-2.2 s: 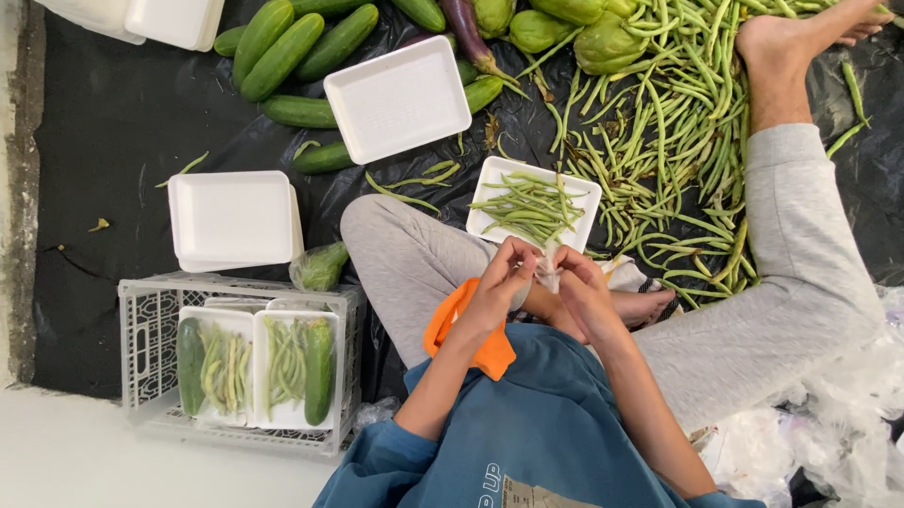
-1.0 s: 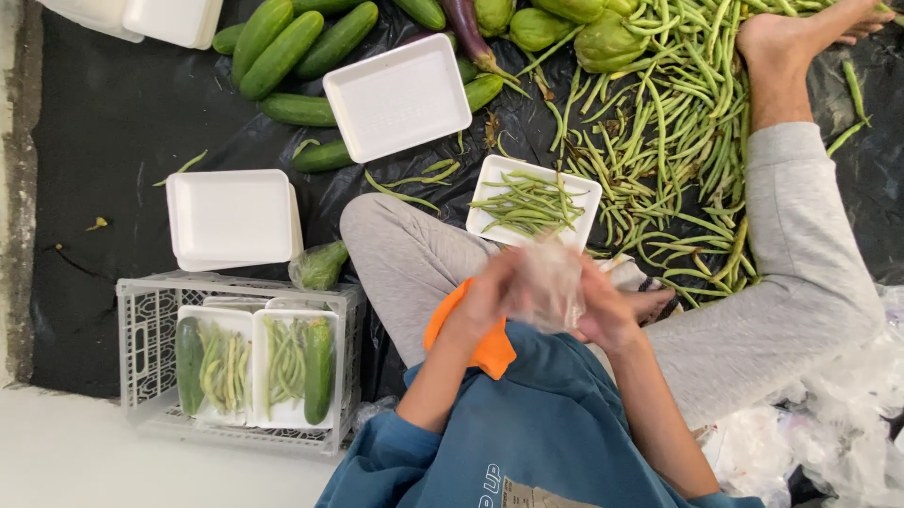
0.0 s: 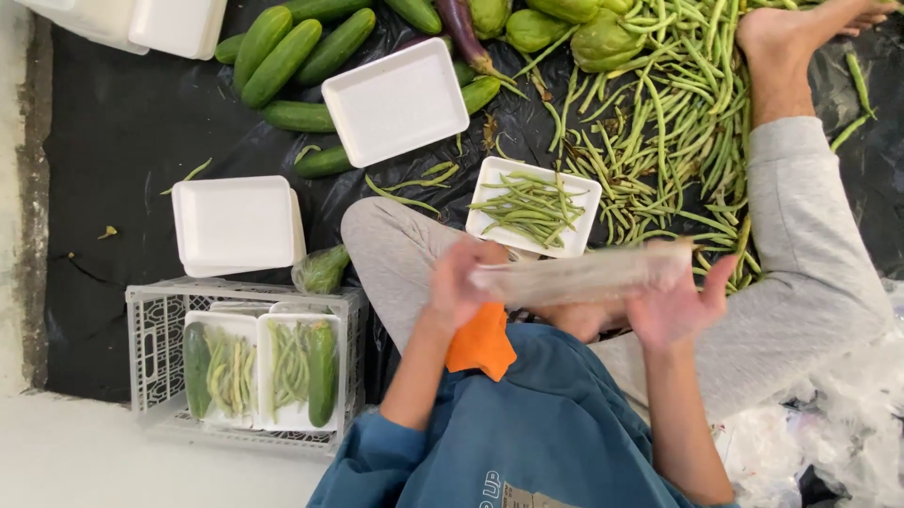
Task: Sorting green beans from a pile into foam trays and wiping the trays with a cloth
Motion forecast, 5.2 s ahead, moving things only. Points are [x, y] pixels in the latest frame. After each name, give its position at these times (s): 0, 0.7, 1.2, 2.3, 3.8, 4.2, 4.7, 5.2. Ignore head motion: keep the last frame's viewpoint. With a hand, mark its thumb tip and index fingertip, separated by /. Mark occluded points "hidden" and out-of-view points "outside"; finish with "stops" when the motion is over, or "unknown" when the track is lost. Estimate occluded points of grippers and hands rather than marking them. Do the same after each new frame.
clear plastic wrap: [582, 277] [586, 276] [549, 344] [572, 307] [569, 289] [575, 281] [566, 260] [535, 316]
left hand: [469, 236]/[477, 248] [497, 238]/[522, 270] [483, 273]/[474, 312] [441, 239]/[468, 266] [538, 270]/[538, 317] [475, 241]/[478, 257] [456, 238]/[464, 240] [503, 258]/[506, 265]
right hand: [737, 265]/[678, 264] [708, 268]/[658, 225] [635, 345]/[618, 371] [687, 306]/[663, 318] [684, 280]/[633, 257] [694, 272]/[670, 257] [681, 273]/[664, 244] [576, 313]/[558, 283]

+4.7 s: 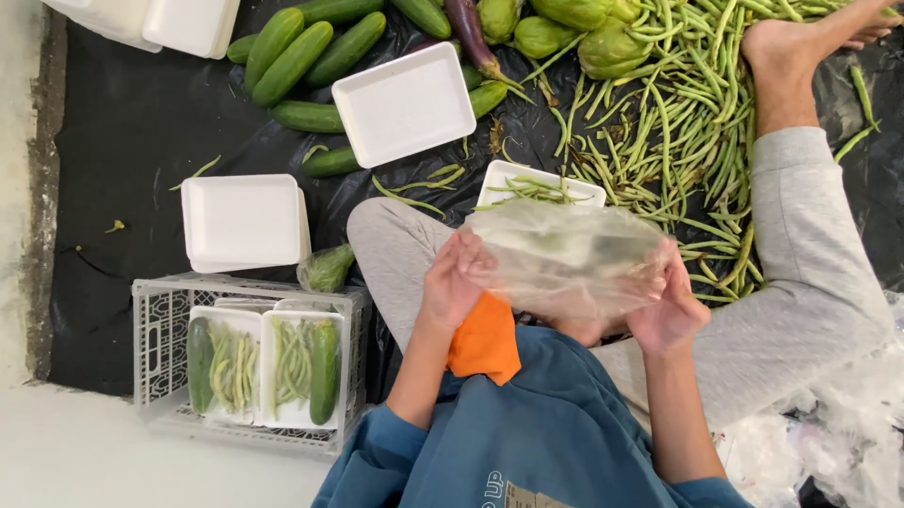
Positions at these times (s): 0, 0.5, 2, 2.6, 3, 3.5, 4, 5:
clear plastic wrap: [568, 260] [536, 316] [551, 333] [548, 343] [533, 338] [551, 341] [550, 358] [561, 344]
left hand: [458, 237]/[467, 238] [505, 258]/[507, 266] [524, 292]/[511, 304] [520, 317]/[513, 327] [509, 277]/[504, 313] [525, 317]/[516, 324] [545, 311]/[550, 319] [556, 325]/[529, 337]
right hand: [681, 274]/[665, 245] [576, 313]/[559, 283] [595, 312]/[587, 316] [579, 321]/[582, 335] [568, 316]/[566, 333] [577, 319]/[575, 331] [566, 318]/[560, 335] [572, 325]/[566, 339]

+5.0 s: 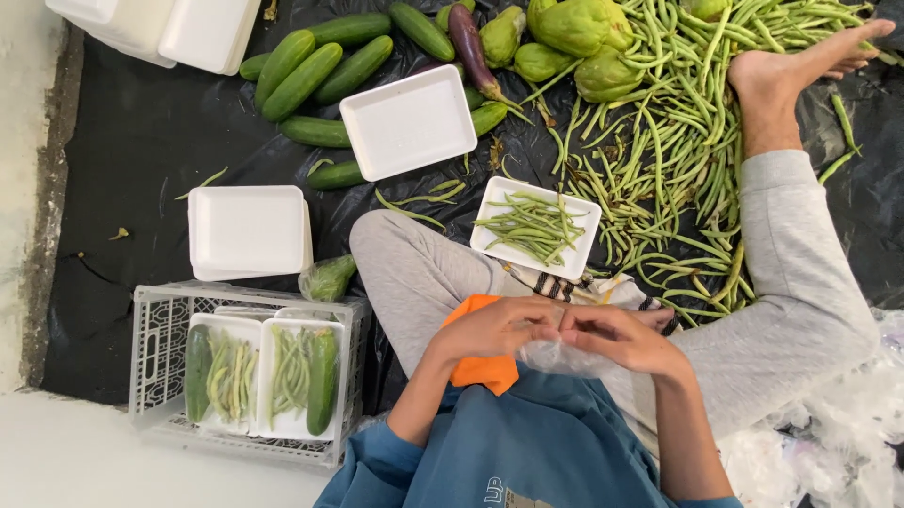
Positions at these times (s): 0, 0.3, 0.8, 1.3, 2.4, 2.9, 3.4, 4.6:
clear plastic wrap: [562, 354] [561, 346] [563, 354] [560, 374] [565, 341] [561, 358] [558, 358] [561, 335]
left hand: [559, 333]/[532, 345] [528, 309]/[513, 329] [535, 318]/[514, 334] [561, 340]/[551, 350] [520, 314]/[505, 326] [549, 327]/[535, 341] [540, 311]/[547, 328] [526, 302]/[513, 322]
right hand: [573, 337]/[567, 350] [602, 335]/[598, 347] [592, 332]/[587, 346] [570, 336]/[568, 350] [607, 324]/[608, 338] [574, 330]/[568, 344] [588, 332]/[585, 344] [606, 326]/[607, 336]

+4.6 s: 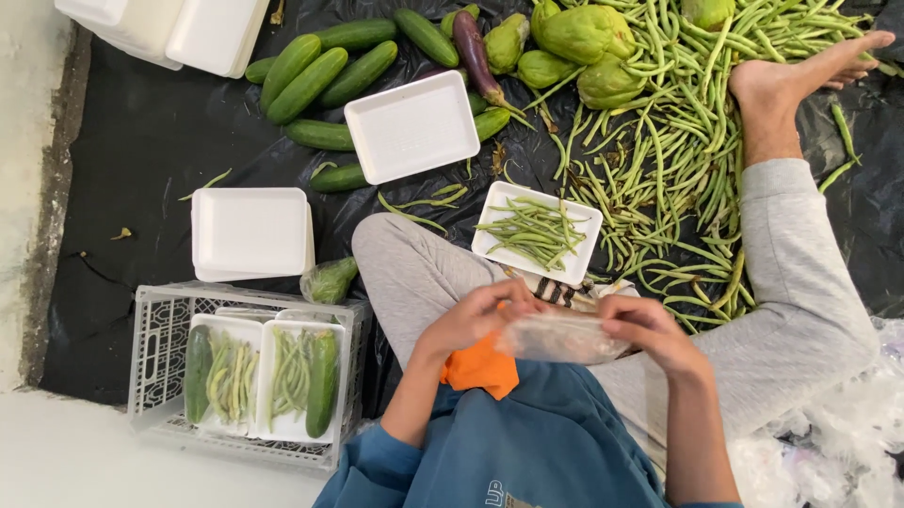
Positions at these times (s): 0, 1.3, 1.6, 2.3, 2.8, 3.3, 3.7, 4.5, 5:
clear plastic wrap: [562, 337] [557, 292] [547, 275] [542, 224] [544, 213] [538, 223] [540, 219] [534, 224] [531, 226]
left hand: [527, 303]/[515, 323] [492, 258]/[500, 264] [475, 237]/[485, 244] [483, 181]/[487, 187] [498, 171]/[494, 182] [480, 189]/[478, 195] [480, 196]/[480, 193] [476, 197]/[471, 194] [476, 196]/[470, 198]
right hand: [607, 329]/[607, 338] [644, 261]/[636, 276] [624, 268]/[621, 267] [609, 223]/[604, 224] [605, 208]/[605, 213] [604, 210]/[599, 215] [603, 211]/[600, 208] [560, 271]/[575, 234] [575, 274]/[572, 237]

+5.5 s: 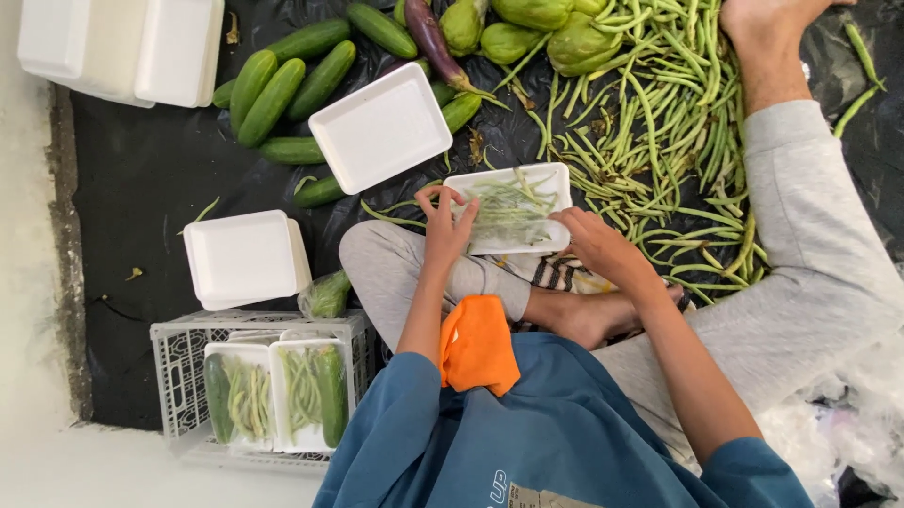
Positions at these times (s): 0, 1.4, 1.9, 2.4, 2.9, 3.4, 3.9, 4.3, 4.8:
clear plastic wrap: [510, 210] [499, 194] [491, 195] [542, 198] [513, 215] [496, 204] [496, 210] stops
white foam tray of green beans: [510, 210] [499, 196] [491, 195] [542, 198] [515, 215] [498, 202] [500, 209] stops
left hand: [476, 200]/[461, 206] [518, 224]/[530, 229] [537, 221]/[532, 223] [503, 194]/[488, 177] [477, 218]/[490, 216] [454, 215]/[468, 206] [458, 222]/[468, 211] [459, 222]/[468, 214] [513, 227]/[468, 209]
right hand: [568, 244]/[552, 222] [542, 218]/[550, 215] [541, 213]/[562, 192] [598, 176]/[595, 166] [552, 214]/[556, 182] [569, 267]/[567, 244] [566, 237]/[570, 231] [580, 254]/[571, 253] [542, 256]/[539, 249]

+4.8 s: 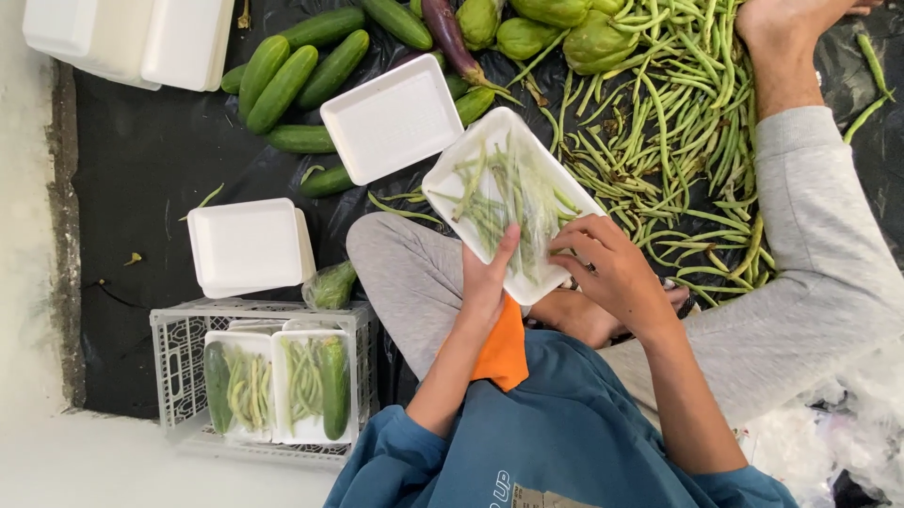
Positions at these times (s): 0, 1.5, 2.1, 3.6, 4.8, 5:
clear plastic wrap: [508, 206] [493, 220] [492, 230] [511, 272] [512, 264] [516, 264]
white foam tray of green beans: [511, 206] [494, 219] [495, 230] [512, 269] [509, 258] [512, 258]
left hand: [526, 222]/[478, 203] [506, 237]/[471, 228] [504, 237]/[464, 246] [528, 313]/[526, 296] [527, 212]/[522, 215] [524, 207]/[521, 210]
right hand: [553, 252]/[551, 244] [577, 218]/[561, 209] [556, 244]/[559, 243] [559, 248]/[568, 245] [557, 246]/[557, 244] [548, 240]/[555, 235]

